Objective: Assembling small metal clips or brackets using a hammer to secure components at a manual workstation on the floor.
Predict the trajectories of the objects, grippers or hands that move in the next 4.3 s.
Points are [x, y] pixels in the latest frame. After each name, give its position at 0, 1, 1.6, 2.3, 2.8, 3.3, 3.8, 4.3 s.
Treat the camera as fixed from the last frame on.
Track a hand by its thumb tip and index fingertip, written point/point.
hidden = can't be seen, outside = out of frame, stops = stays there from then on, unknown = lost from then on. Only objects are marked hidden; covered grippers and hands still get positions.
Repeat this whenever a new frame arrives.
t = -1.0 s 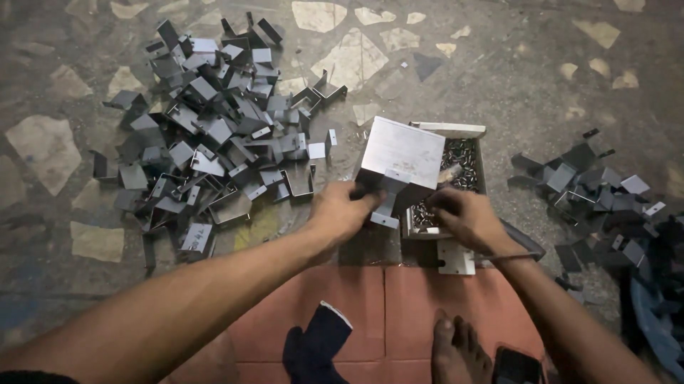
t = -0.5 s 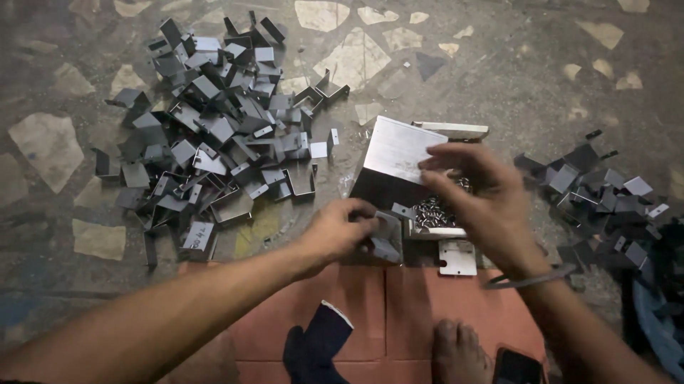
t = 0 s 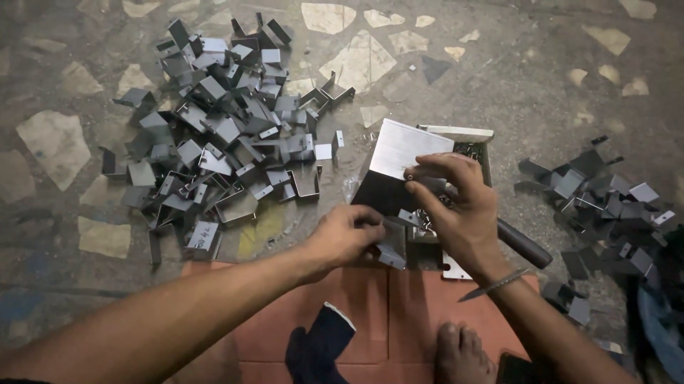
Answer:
grey metal bracket: [394, 237] [405, 202] stops
hammer with dark handle: [502, 229] [502, 229] [502, 229] [502, 229] [497, 221] [618, 149] [649, 121] [667, 104]
left hand: [383, 230]/[386, 226] [389, 198]/[385, 195] [394, 197]/[391, 196] [394, 196]/[393, 193] [395, 194]/[388, 196] stops
right hand: [413, 188]/[419, 161] [423, 188]/[430, 177] [421, 187]/[429, 176] [421, 187]/[429, 176] [461, 201]/[479, 187] [569, 169]/[561, 184] [445, 346]/[450, 319] [469, 319]/[479, 301]

